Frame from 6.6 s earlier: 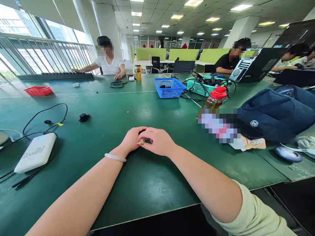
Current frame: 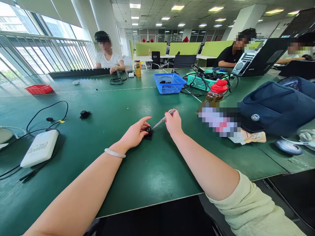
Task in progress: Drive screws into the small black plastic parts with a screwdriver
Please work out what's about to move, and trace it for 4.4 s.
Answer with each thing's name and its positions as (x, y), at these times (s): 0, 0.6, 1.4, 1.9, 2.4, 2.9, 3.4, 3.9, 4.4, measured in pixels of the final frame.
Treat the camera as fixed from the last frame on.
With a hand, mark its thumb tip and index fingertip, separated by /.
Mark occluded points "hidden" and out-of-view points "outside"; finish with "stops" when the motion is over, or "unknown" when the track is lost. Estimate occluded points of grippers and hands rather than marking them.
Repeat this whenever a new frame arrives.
small black plastic knob: (145, 129) (147, 126) (126, 122) (101, 124) (73, 127) stops
left hand: (146, 133)/(151, 119) (144, 128)/(143, 114) (126, 125)/(126, 117) (102, 126)/(99, 122) (155, 139)/(156, 123) (147, 135)/(148, 119) (147, 135)/(146, 117) (149, 136)/(149, 119) (149, 136)/(150, 119)

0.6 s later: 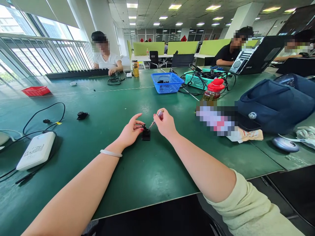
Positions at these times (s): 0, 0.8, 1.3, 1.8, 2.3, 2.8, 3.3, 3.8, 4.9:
small silver screwdriver: (156, 120) (157, 119) (159, 119) (160, 116) (157, 119) (155, 117) (149, 123) (150, 122) (153, 120)
small black plastic knob: (143, 127) (122, 123) (97, 125) (69, 128) stops
left hand: (141, 128)/(141, 114) (123, 125)/(123, 117) (99, 127)/(97, 123) (153, 139)/(154, 122) (145, 135)/(146, 118) (145, 135)/(144, 117) (147, 136)/(147, 118) stops
right hand: (154, 115)/(157, 117) (158, 112)/(161, 115) (159, 112)/(163, 115) (158, 113)/(160, 115) (154, 114)/(156, 118) (152, 115)/(157, 112) (147, 125)/(144, 122) (147, 124)/(148, 123) (150, 118)/(155, 119)

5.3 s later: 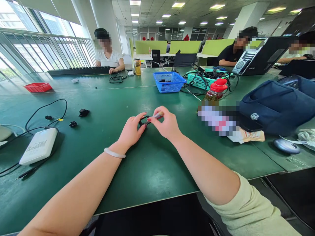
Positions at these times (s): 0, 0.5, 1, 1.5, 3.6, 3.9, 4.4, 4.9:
flat black plastic base plate: (142, 123) (121, 128) (104, 131) hidden hidden (75, 130) stops
black plastic mount piece: (145, 125) (143, 128) (126, 121) (79, 125) hidden hidden (72, 128) (73, 127)
left hand: (144, 125)/(145, 114) (138, 125)/(135, 122) (126, 124)/(128, 120) (84, 125)/(79, 123) unknown
right hand: (150, 117)/(156, 117) (156, 114)/(159, 116) stops

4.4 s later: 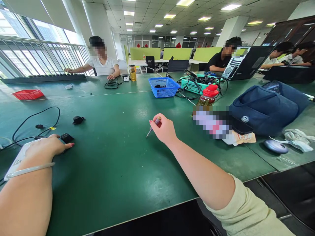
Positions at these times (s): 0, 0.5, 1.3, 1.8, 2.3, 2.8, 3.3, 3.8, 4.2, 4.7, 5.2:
small silver screwdriver: (154, 127) (154, 126) (154, 126) (153, 127) (153, 127) (153, 127) (153, 127) (153, 125) (161, 125) (153, 125) (151, 128)
flat black plastic base plate: (67, 138) (68, 137) (70, 134) (71, 134) (71, 134) (69, 134) (69, 136) (122, 135) (147, 138) stops
black plastic mount piece: (65, 137) (67, 136) (69, 133) (69, 132) (69, 132) (68, 132) (67, 134) (121, 130) (145, 135) (143, 135) (142, 135)
right hand: (150, 121)/(154, 124) (150, 121)/(154, 124) (150, 121)/(154, 124) (150, 121)/(154, 124) (150, 121)/(154, 124) (150, 121)/(154, 124) (150, 121)/(154, 124) (151, 119)/(154, 123) (156, 114)/(159, 119) (148, 120)/(153, 123) (145, 127)/(147, 129)

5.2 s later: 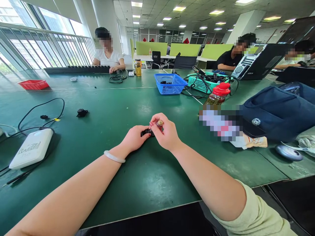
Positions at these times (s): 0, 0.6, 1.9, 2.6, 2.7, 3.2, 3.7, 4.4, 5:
small silver screwdriver: (157, 125) (164, 121) (164, 121) (160, 122) (160, 123) (160, 126) (161, 126) (166, 121) (165, 122)
left hand: (151, 133)/(154, 132) (149, 134)/(152, 129) (148, 134)/(152, 127) (152, 137)/(150, 125) (152, 138)/(151, 125) (151, 137)/(152, 130) stops
right hand: (151, 124)/(152, 125) (166, 109)/(167, 114) (169, 108)/(169, 114) (159, 112)/(160, 116) (160, 111)/(161, 116) (170, 118)/(169, 119) (173, 118)/(172, 120) (169, 110)/(168, 115) (166, 112)/(167, 117)

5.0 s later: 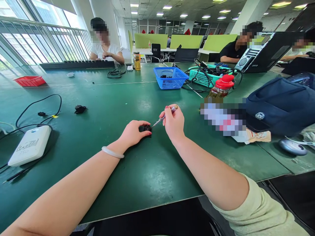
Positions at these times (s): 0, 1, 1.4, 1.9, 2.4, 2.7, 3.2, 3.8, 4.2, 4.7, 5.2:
right hand: (166, 106)/(167, 111) (173, 111)/(175, 113) (170, 108)/(171, 110) (167, 107)/(168, 111) (169, 109)/(169, 108) (161, 107)/(163, 106) (166, 108)/(170, 112) (165, 105)/(168, 104) (160, 107)/(166, 106) (170, 104)/(170, 106) (167, 103)/(171, 105)

